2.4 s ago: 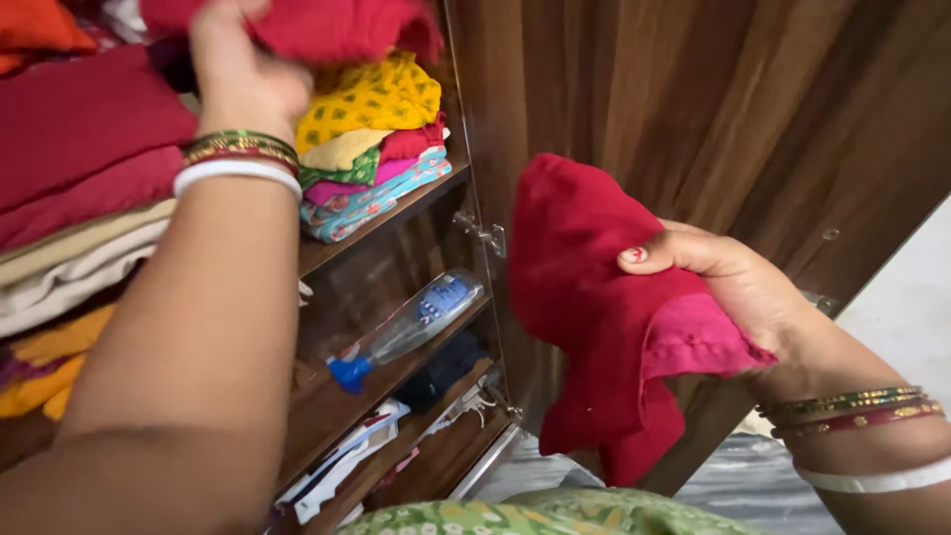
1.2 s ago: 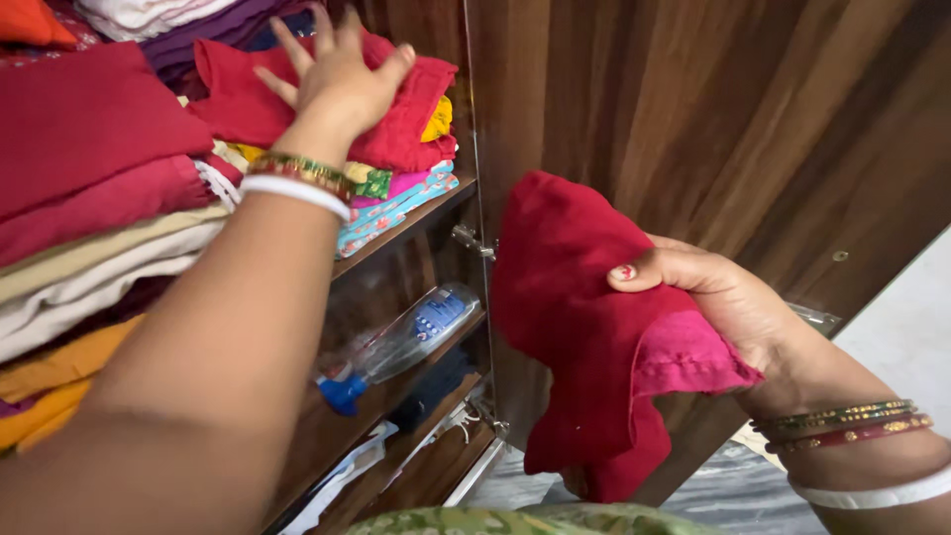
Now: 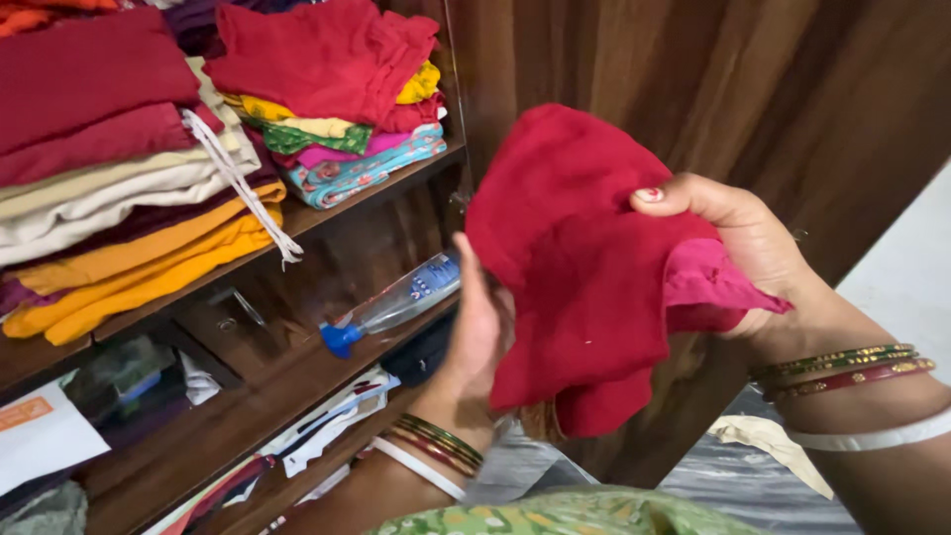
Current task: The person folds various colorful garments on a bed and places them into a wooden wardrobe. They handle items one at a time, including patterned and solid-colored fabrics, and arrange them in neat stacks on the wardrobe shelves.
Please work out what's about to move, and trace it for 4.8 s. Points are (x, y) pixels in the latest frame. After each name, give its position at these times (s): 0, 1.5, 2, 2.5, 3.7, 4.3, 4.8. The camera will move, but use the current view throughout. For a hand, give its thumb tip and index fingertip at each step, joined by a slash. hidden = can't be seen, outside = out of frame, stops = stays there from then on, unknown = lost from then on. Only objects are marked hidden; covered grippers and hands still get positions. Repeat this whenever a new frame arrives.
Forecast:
red blouse with gold trim: (580, 267) (524, 216) (504, 185) (488, 191) (472, 202) (440, 193) (448, 172)
left hand: (469, 233)/(574, 218) (507, 184)/(529, 151) (493, 184)/(483, 170) (499, 170)/(497, 180) (465, 170)/(461, 182) (396, 105)/(416, 120) (410, 92)/(426, 82)
right hand: (650, 197)/(593, 189) (563, 135)/(526, 134) (539, 111)/(492, 128) (519, 108)/(466, 126) (496, 139)/(464, 140) (425, 173)/(418, 117) (468, 95)/(453, 82)

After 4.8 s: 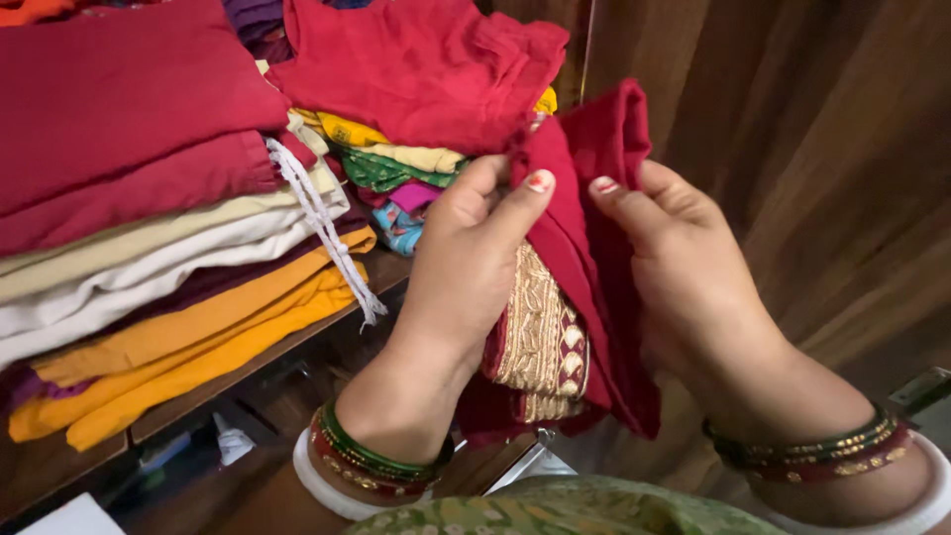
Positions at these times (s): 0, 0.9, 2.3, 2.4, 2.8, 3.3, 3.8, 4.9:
red blouse with gold trim: (565, 267) (464, 38) (417, 68) (418, 65) (447, 85) hidden hidden hidden
left hand: (537, 175)/(554, 162) outside (472, 71)/(403, 37) (462, 60)/(385, 29) (441, 152)/(355, 122) (281, 508)/(215, 467) unknown
right hand: (602, 181)/(582, 162) (727, 96)/(671, 95) (680, 185)/(650, 183) (678, 197)/(648, 195) (615, 261)/(586, 263) (507, 437)/(480, 443) outside unknown

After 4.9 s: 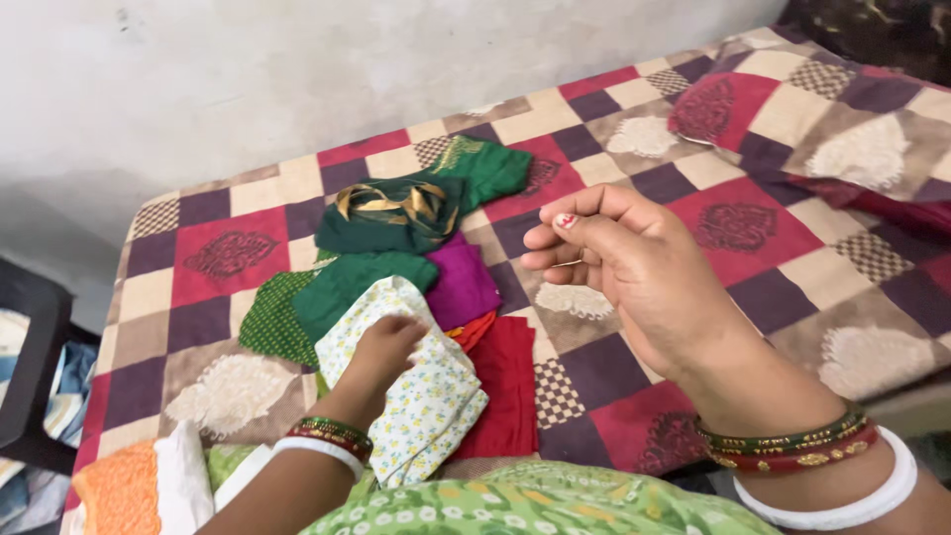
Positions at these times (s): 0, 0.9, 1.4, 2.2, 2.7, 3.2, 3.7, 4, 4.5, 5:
white floral garment: (409, 379) (406, 370) (421, 349) outside (222, 435) (202, 354) (186, 329) (178, 330) (168, 348) (168, 348)
left hand: (421, 330)/(418, 329) (390, 365)/(391, 361) (405, 324)/(416, 298) (107, 485)/(207, 403) (71, 483)/(109, 448) (160, 381)/(211, 376) (157, 344)/(185, 337) (169, 375)/(170, 367) (172, 399)/(179, 408) (125, 346)/(152, 350)
right hand: (570, 218)/(553, 224) (527, 222)/(512, 230) (496, 258)/(483, 258) (317, 399)/(292, 393) (263, 351)/(260, 340) (232, 293)/(227, 300) (265, 289)/(271, 285) (270, 279)/(271, 284) (291, 281)/(293, 290) (317, 289)/(318, 299)

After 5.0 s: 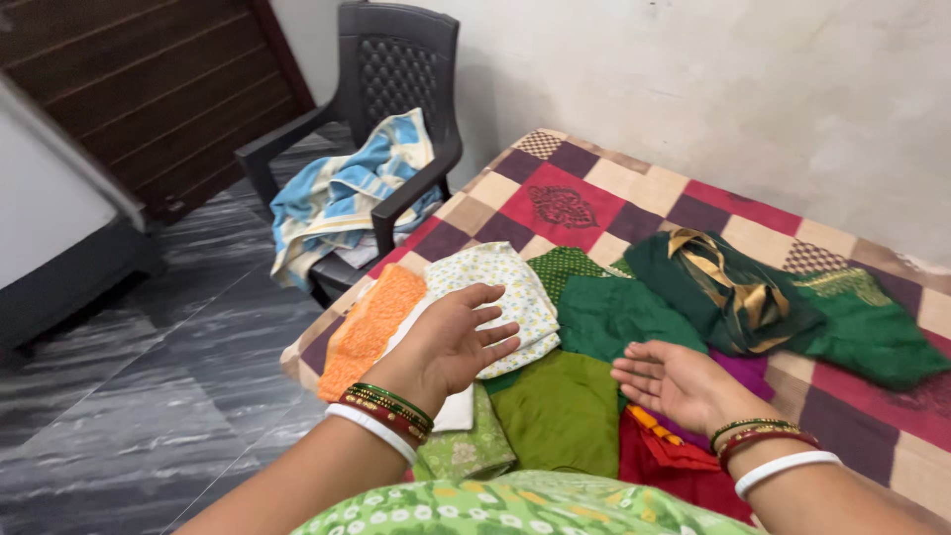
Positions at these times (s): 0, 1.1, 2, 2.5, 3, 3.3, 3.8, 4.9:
olive green blouse: (557, 413) (557, 413) (557, 413) (557, 413) (557, 413) (569, 410) (582, 381) (462, 354)
left hand: (496, 292)/(497, 296) (475, 359)/(486, 355) (500, 359)/(507, 357) (501, 354)/(509, 353) (473, 364)/(483, 363) (468, 367)/(478, 367) (477, 358)/(491, 356) (459, 338)/(487, 334)
right hand: (638, 348)/(629, 355) (653, 424)/(645, 431) (678, 424)/(678, 426) (668, 415)/(668, 413) (603, 406)/(610, 408) (590, 408)/(596, 404) (583, 346)/(573, 330) (628, 359)/(626, 363)

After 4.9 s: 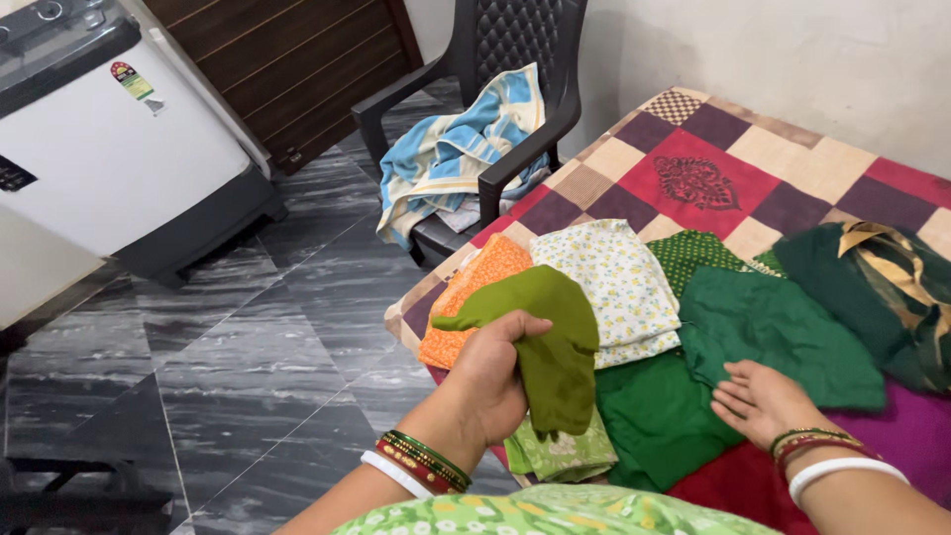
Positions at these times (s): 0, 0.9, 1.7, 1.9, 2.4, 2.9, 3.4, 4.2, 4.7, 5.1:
olive green blouse: (542, 339) (579, 342) (612, 393) (603, 458) outside outside outside hidden hidden hidden
dark green silky blouse: (776, 336) (771, 325) (825, 422) (831, 505) outside hidden hidden hidden hidden hidden
left hand: (541, 321)/(571, 321) (561, 324)/(591, 323) (577, 348)/(617, 346) (556, 391)/(600, 380) (477, 499)/(515, 486) outside/(540, 529) outside unknown
right hand: (732, 368)/(729, 372) (774, 356)/(773, 363) (833, 392)/(823, 375) (836, 412)/(821, 395) (826, 447)/(787, 401) outside outside unknown

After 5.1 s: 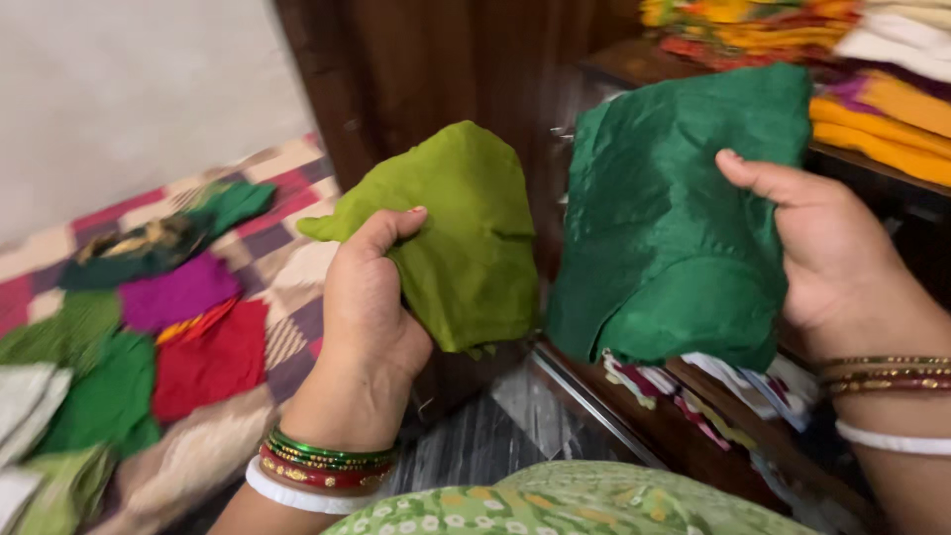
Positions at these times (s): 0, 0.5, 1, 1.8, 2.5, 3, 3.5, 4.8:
olive green blouse: (453, 235) (636, 187) (841, 228) outside outside outside outside hidden
dark green silky blouse: (676, 220) outside outside outside outside outside outside outside
left hand: (414, 215)/(441, 197) (632, 151)/(654, 126) (822, 164)/(864, 159) outside outside outside outside outside
right hand: (731, 159)/(691, 164) outside outside outside outside outside unknown

